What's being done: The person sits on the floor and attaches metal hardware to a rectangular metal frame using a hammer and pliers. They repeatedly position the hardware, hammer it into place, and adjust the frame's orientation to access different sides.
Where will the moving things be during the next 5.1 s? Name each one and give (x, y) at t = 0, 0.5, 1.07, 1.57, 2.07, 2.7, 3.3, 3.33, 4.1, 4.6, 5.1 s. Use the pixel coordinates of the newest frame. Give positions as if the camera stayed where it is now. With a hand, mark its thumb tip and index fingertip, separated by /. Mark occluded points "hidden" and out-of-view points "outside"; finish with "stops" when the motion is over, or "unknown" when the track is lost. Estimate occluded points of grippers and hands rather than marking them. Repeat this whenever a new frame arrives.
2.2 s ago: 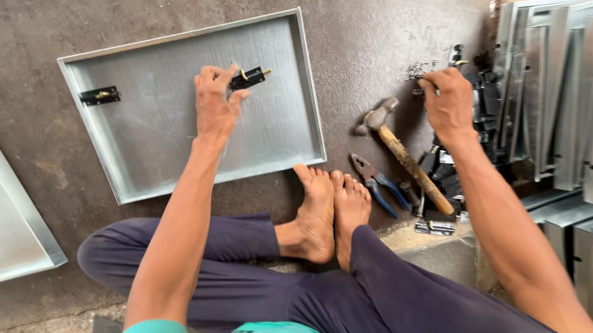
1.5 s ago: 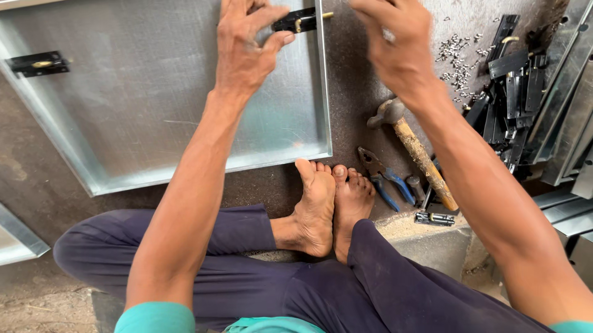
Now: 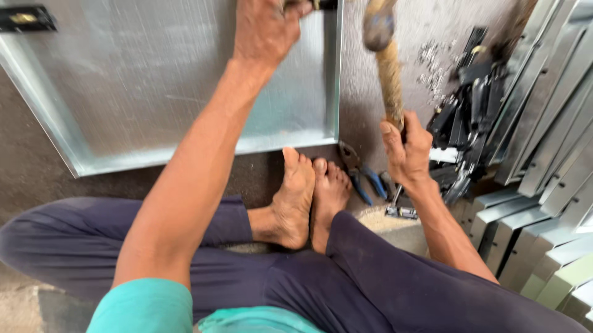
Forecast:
wooden-handled hammer: (389, 79) (387, 56) (480, 95) (476, 94) (412, 89) (408, 39) (429, 100) (429, 106) (409, 91) (435, 53) outside
black slide bolt latch: (320, 4) (332, 9) hidden hidden outside stops
slim silver rod punch: (397, 194) (397, 194) (397, 194) hidden hidden outside (435, 81) (443, 93) stops
thick dark steel punch: (387, 183) (387, 183) (387, 183) (387, 183) (387, 183) (387, 183) (387, 183) (387, 183) outside outside outside
left hand: (313, 4)/(304, 13) (308, 8)/(303, 13) (394, 145)/(398, 144) (415, 180)/(413, 176) outside outside (382, 119)/(396, 109) (394, 133)/(407, 127) outside outside outside
right hand: (390, 128)/(396, 123) (383, 92)/(380, 112) (488, 122)/(461, 143) (476, 132)/(461, 152) (416, 135)/(403, 150) (421, 89)/(408, 116) (439, 135)/(429, 159) (440, 137)/(431, 161) (418, 138)/(405, 154) (445, 120)/(426, 136) (442, 83)/(418, 96)

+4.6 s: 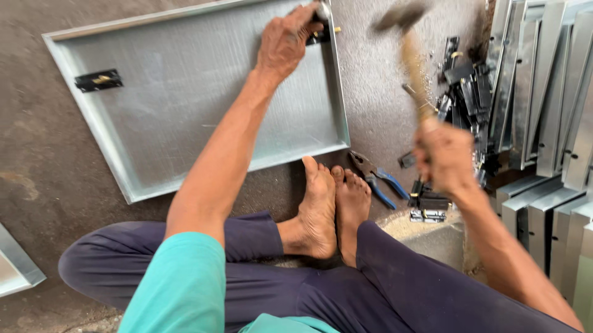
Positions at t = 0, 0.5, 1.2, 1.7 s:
wooden-handled hammer: (415, 74) (433, 27) (410, 161) (417, 173)
black slide bolt latch: (318, 35) (318, 35) (324, 46) (317, 53)
thick dark steel punch: (320, 16) (320, 4) (384, 112) (401, 94)
left hand: (319, 24)/(319, 4) (316, 15)/outside (318, 55)/(313, 36) (311, 81)/(305, 57)
right hand: (433, 127)/(421, 145) (422, 96)/(406, 111) (432, 150)/(440, 149) (426, 77)/(428, 76)

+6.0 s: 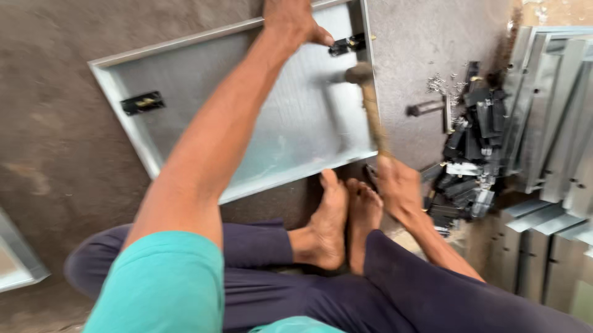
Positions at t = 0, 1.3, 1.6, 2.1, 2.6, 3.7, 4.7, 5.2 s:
galvanized metal tray: (241, 102) (25, 153) outside outside hidden (75, 289) stops
galvanized metal tray: hidden hidden hidden hidden hidden (327, 198) (306, 199) (306, 199)
wooden-handled hammer: (373, 120) (402, 120) stops
black slide bolt latch: (347, 44) (87, 107) outside hidden hidden hidden hidden hidden
left hand: (331, 41)/(311, 2) outside outside outside (370, 142)/(370, 131) (164, 176)/(128, 138) (398, 195)/(389, 184) (285, 155)/(285, 130)
right hand: (382, 156)/(382, 171) (180, 223)/(164, 208) (202, 205)/(193, 194) (228, 180)/(220, 173) (572, 88)/outside (354, 200)/(345, 185) (475, 182)/(466, 192) (430, 116)/(436, 112)

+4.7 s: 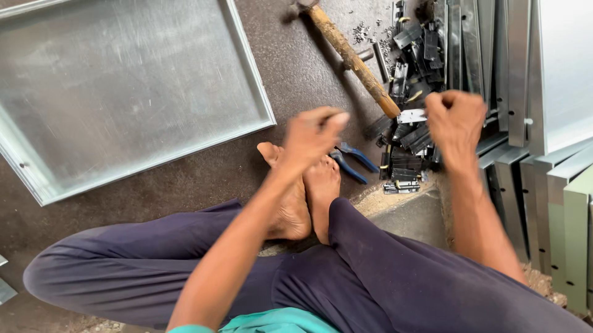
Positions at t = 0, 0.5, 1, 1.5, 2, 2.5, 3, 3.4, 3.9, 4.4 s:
wooden-handled hammer: (347, 56) (347, 56) (347, 56) (347, 56) (347, 56) (374, 73) (325, 98) (309, 89) (371, 162) (371, 147)
black slide bolt latch: hidden (228, 79) (250, 82) (257, 75) (262, 73) (266, 74) (261, 76) stops
left hand: (342, 119)/(338, 112) (226, 96)/(217, 67) (246, 91)/(247, 78) (258, 87)/(252, 72) (267, 81)/(260, 72) (277, 80)/(263, 77) (269, 78)/(260, 75) (270, 75)/(260, 77) (371, 59)/(378, 62) unknown
right hand: (432, 97)/(425, 112) (383, 36)/(389, 31) (364, 41)/(365, 45) (283, 69)/(286, 65) (281, 79)/(291, 80) (371, 89)/(382, 77) (331, 133)/(337, 146) (329, 124)/(342, 143) (380, 190)/(388, 211) (382, 183)/(389, 194)

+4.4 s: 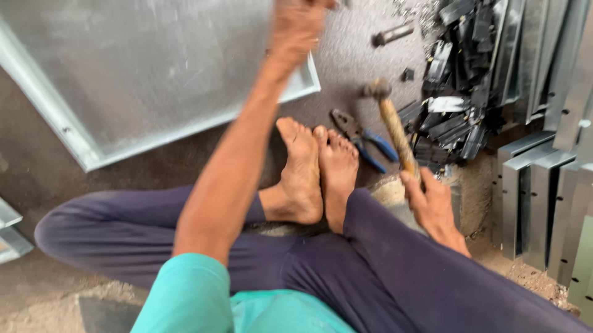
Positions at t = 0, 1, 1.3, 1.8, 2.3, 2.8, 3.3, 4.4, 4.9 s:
wooden-handled hammer: (397, 134) (405, 102) (416, 118) (417, 136) (374, 119) (540, 81) (569, 140) (435, 118) (435, 118)
slim silver rod punch: hidden (297, 31) (312, 22) (426, 75) stops
thick dark steel punch: (393, 34) (393, 34) (393, 34) outside (293, 15) (303, 26) (311, 13) (414, 153) (414, 153)
right hand: (405, 176)/(410, 187) (381, 142)/(385, 149) (415, 157)/(415, 166) (417, 169)/(414, 186) (386, 153)/(393, 174) (464, 132)/(439, 128) (428, 129)/(419, 128) (424, 6)/(430, 3) (404, 76)/(402, 73)

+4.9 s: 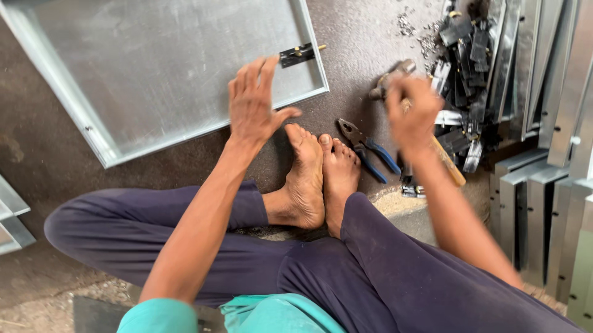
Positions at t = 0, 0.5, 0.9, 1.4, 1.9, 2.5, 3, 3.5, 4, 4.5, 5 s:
galvanized metal tray: (162, 56) (135, 72) (195, 81) (188, 82) (189, 81) (191, 75) (178, 54) (176, 46) (173, 58) (195, 31) (66, 26)
wooden-handled hammer: (428, 137) (428, 137) (413, 119) (342, 94) (337, 87) (323, 83) (337, 79) (360, 45) (376, 71) (369, 122) (369, 122)
black slide bolt latch: (296, 56) (296, 50) (296, 46) (296, 41) (299, 36) (296, 30) (312, 22) (311, 18) (314, 20) (302, 36) (193, 38)
left hand: (297, 117)/(272, 70) (304, 57)/(273, 22) (287, 97)/(276, 88) (285, 95)/(278, 88) (286, 95)/(279, 87) (291, 87)/(279, 81) (292, 11)/(278, 14) (295, 16)/(279, 11) (298, 14)/(275, 6) (284, 94)/(273, 76) unknown
right hand: (395, 86)/(393, 84) (313, 61)/(324, 35) (422, 147)/(441, 137) (365, 135)/(366, 143) (356, 130)/(358, 141) (350, 124)/(358, 134) (367, 116)/(369, 137) (391, 108)/(386, 123) (400, 116)/(405, 134) (363, 130)/(375, 110) (244, 75)/(264, 39)

